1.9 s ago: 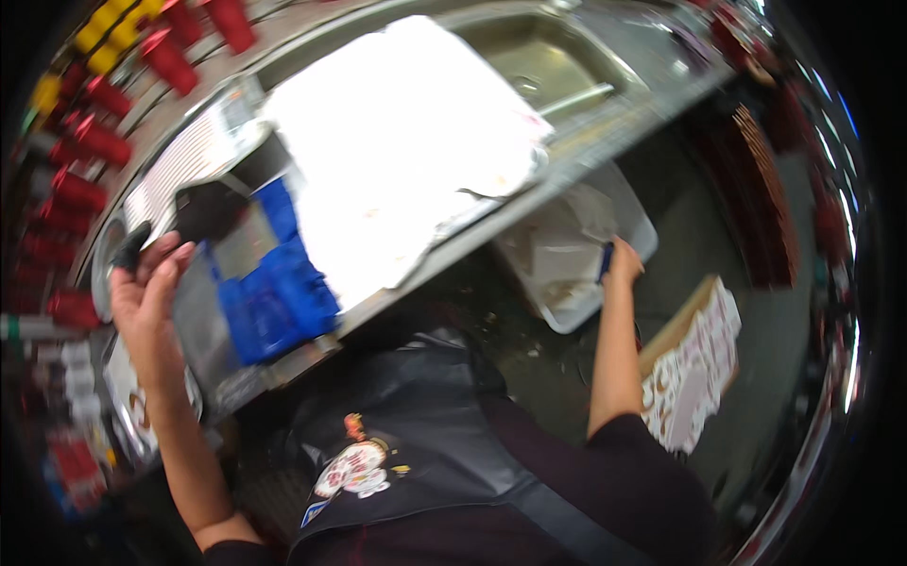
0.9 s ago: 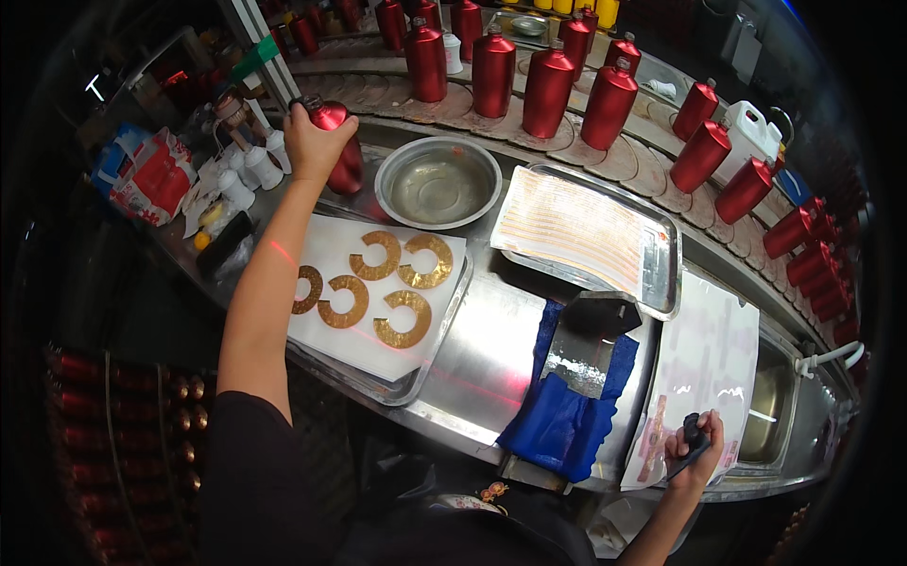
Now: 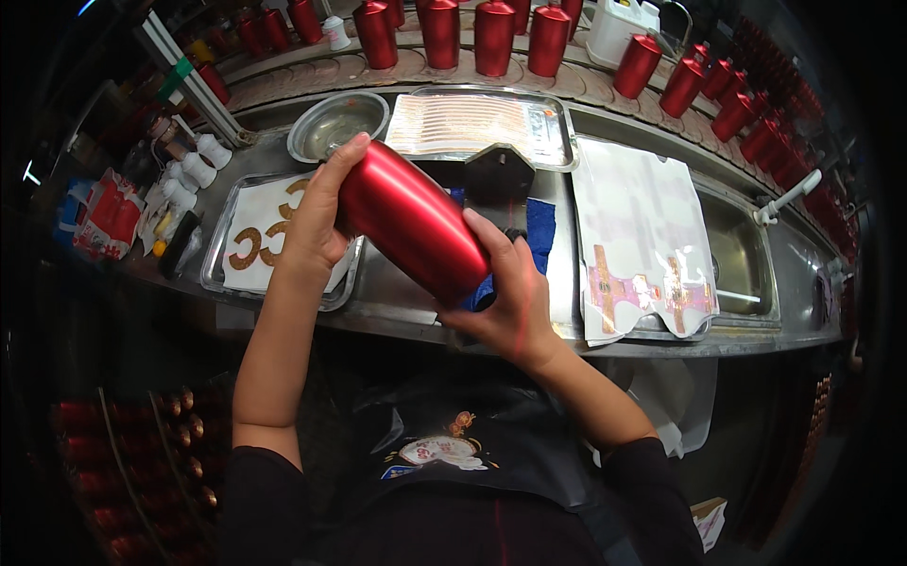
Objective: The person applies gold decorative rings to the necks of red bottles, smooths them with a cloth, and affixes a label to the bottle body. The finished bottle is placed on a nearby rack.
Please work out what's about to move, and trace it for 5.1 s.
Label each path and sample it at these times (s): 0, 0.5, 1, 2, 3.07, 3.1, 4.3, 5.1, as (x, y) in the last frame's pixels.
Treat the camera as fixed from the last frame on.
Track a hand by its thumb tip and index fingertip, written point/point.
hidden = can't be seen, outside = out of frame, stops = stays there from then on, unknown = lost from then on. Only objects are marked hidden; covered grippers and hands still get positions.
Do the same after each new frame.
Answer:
red metallic bottle: (411, 221) (397, 209) (414, 214) (392, 196) stops
red metallic bottle: hidden hidden hidden (299, 45) (178, 149) (178, 149) outside (499, 53)
red metallic bottle: (376, 34) (376, 34) (376, 34) (535, 44) (243, 113) stops
red metallic bottle: hidden hidden hidden hidden (240, 51) (240, 51) (240, 51) (374, 30)
dark blue scraper card: hidden hidden hidden (578, 63) hidden hidden (524, 46) (603, 106)
left hand: (358, 145)/(369, 148) (432, 220)/(385, 159) (444, 266)/(407, 186) (309, 14)/(282, 29) (152, 122)/(152, 120) (151, 123)/(152, 120) outside outside
right hand: (447, 307)/(475, 213) (467, 310)/(486, 238) (522, 241)/(505, 213) (546, 31)/(580, 31) (234, 110)/(267, 74) (232, 118)/(263, 81) (486, 8)/(507, 4) (584, 60)/(599, 55)

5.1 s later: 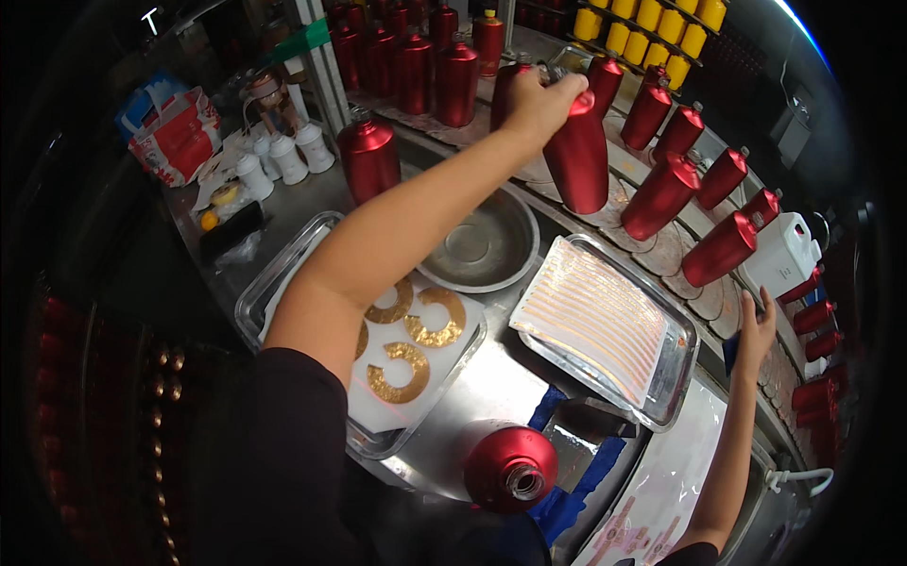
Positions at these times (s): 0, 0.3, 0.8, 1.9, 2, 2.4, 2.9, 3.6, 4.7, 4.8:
red metallic bottle: (575, 153) (315, 144) (284, 172) (273, 180) stops
gold C-shaped ring decal: (390, 299) (390, 299) (390, 299) (327, 244) (325, 239) (332, 318) (457, 509) (461, 525) (531, 455) (522, 470)
dark blue scraper card: (733, 351) (736, 453) (672, 471) (634, 492) (622, 501) (471, 553) (482, 554) outside (559, 509) (545, 510)
left hand: (579, 82)/(575, 88) (265, 76)/(274, 77) (276, 123)/(247, 131) (321, 239)/(301, 220) (308, 227)/(303, 217) (345, 289)/(328, 272) (443, 523)/(437, 477) (446, 537)/(445, 475) (461, 447)/(452, 387) (490, 464)/(486, 395)
right hand: (746, 296)/(758, 289) (774, 400)/(763, 390) (702, 465)/(688, 445) (661, 481)/(653, 463) (645, 489)/(635, 471) (460, 515)/(452, 491) (489, 520)/(485, 495) (465, 541)/(429, 525) (570, 466)/(606, 392) (547, 467)/(607, 393)

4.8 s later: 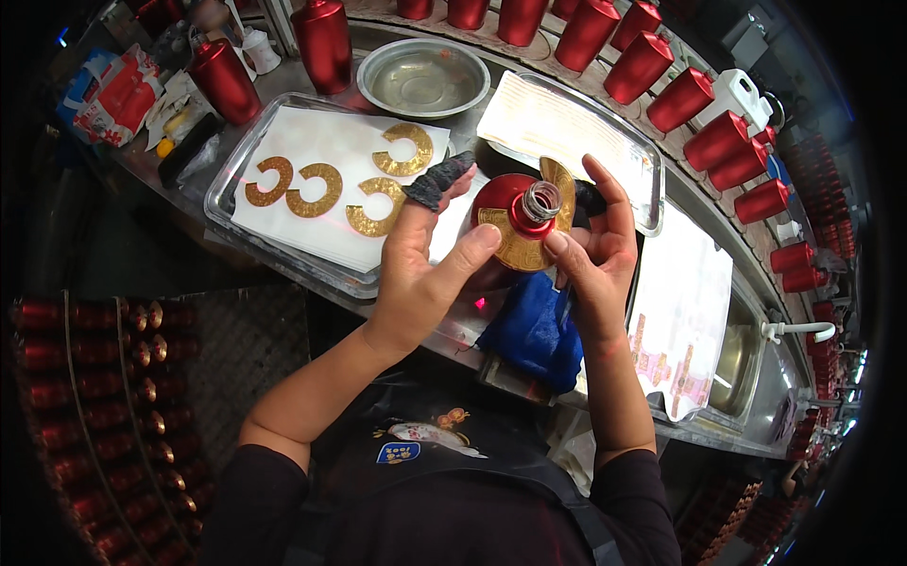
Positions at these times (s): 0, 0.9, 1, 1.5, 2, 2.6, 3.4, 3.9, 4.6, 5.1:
red metallic bottle: (510, 231) (513, 226) (514, 226) (510, 228) (509, 237) (511, 237) (516, 231) (508, 235) (492, 245) (481, 252)
gold C-shaped ring decal: (527, 245) (525, 243) (525, 244) (519, 245) (518, 256) (522, 254) (529, 250) (521, 240) (502, 262) (493, 274)
left hand: (492, 233)/(468, 167) (508, 240)/(494, 179) (508, 240)/(494, 179) (527, 276)/(493, 180) (505, 246)/(500, 179) (508, 251)/(498, 183) (509, 303)/(492, 253) (522, 309)/(520, 248) (512, 312)/(503, 203) (479, 310)/(501, 206)
right hand: (552, 234)/(586, 164) (554, 224)/(573, 160) (552, 225)/(572, 159) (541, 243)/(572, 165) (539, 252)/(575, 174) (545, 243)/(572, 176) (547, 232)/(577, 168) (564, 216)/(570, 162) (542, 244)/(561, 172) (528, 252)/(556, 178)

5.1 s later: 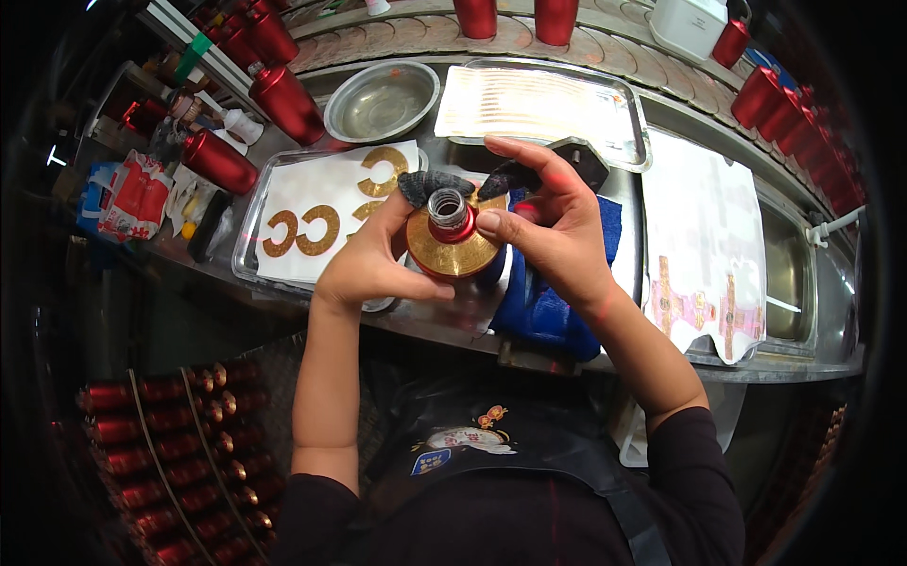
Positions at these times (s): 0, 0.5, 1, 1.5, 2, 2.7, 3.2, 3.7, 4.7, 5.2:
gold C-shaped ring decal: (456, 253) (463, 258) (475, 254) (470, 264) (476, 252) (481, 245) (470, 258) (467, 261) (476, 249) (476, 256)
dark blue scraper card: hidden hidden hidden hidden hidden (544, 251) (522, 203) (532, 191) (486, 274) (487, 326)
left hand: (456, 291)/(459, 190) (454, 249)/(458, 186) (460, 259)/(459, 193) (459, 262)/(460, 194) (474, 259)/(458, 192) (481, 241)/(459, 198) (479, 273)/(453, 197) (487, 284)/(458, 205) (497, 276)/(453, 203) (500, 280)/(454, 208)
right hand: (482, 223)/(489, 145) (485, 247)/(481, 203) (490, 229)/(481, 205) (481, 254)/(483, 212) (487, 228)/(480, 206) (502, 192)/(490, 195) (509, 194)/(516, 169) (524, 186)/(531, 158) (512, 297)/(498, 287) (518, 342)/(499, 332)

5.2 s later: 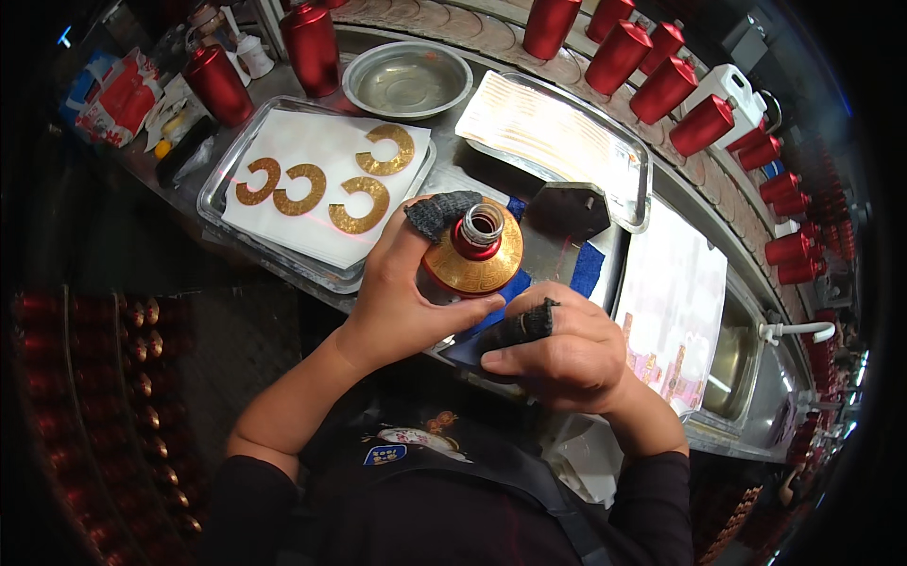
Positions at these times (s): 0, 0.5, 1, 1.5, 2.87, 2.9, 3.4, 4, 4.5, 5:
red metallic bottle: (471, 252) (459, 253) (456, 255) (453, 258) (449, 262) (448, 262) (455, 262) stops
dark blue scraper card: (479, 345) (554, 313) (560, 303) (560, 304) (553, 334) (552, 335) (550, 325) (546, 329) (543, 332) (532, 332)
left hand: (490, 298)/(468, 214) (458, 281)/(459, 202) (458, 278)/(458, 203) (458, 280)/(457, 203) (447, 288)/(458, 207) (447, 288)/(458, 207) (459, 283)/(459, 205) stops
right hand: (503, 367)/(493, 356) (516, 246)/(514, 247) (522, 245)/(517, 249) (513, 248)/(509, 246) (517, 262)/(511, 252) (516, 263)/(512, 252) (516, 271)/(506, 256) (534, 269)/(526, 262) (515, 259)/(520, 256) (513, 266)/(525, 266)

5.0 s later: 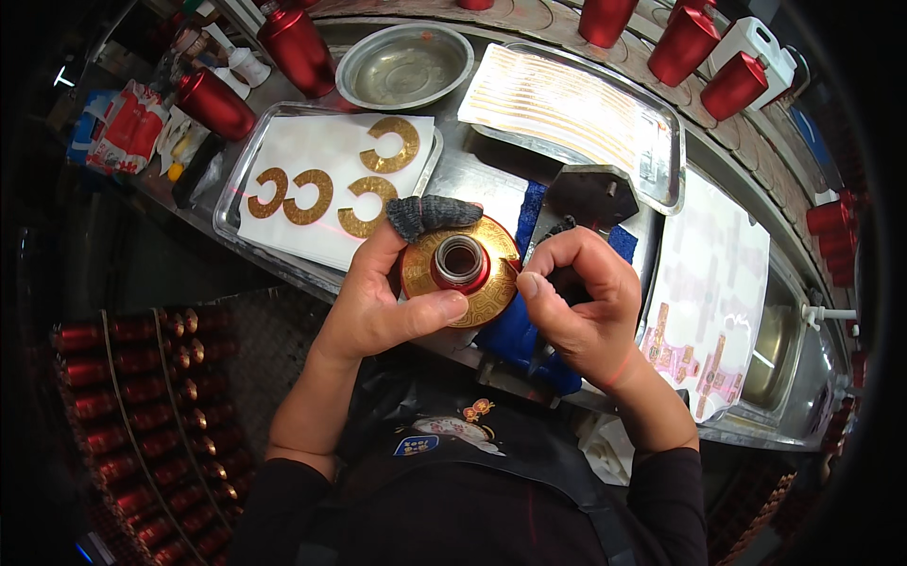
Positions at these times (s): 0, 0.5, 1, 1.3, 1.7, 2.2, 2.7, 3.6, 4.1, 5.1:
gold C-shaped ring decal: (483, 290) (434, 276) (422, 270) (424, 266) (480, 231) (480, 232) (484, 231) (429, 285) (463, 295) (485, 276)
dark blue scraper card: (539, 351) hidden hidden hidden hidden hidden hidden hidden (557, 349) (552, 340)
left hand: (455, 302)/(462, 208) (436, 297)/(447, 197) (467, 286)/(465, 206) (470, 282)/(472, 222) (466, 284)/(473, 201) (482, 269)/(469, 194) (527, 280)/(475, 196) (366, 234)/(371, 220) (457, 305)/(422, 196) (477, 287)/(463, 225)
right hand: (516, 277)/(531, 275) (489, 354)/(497, 349) (471, 354)/(483, 346) (462, 365)/(475, 352) (460, 361)/(482, 355) (454, 356)/(464, 349) (462, 362)/(479, 360) (477, 320)/(475, 287) (539, 256)/(529, 236) (507, 252)/(505, 226)

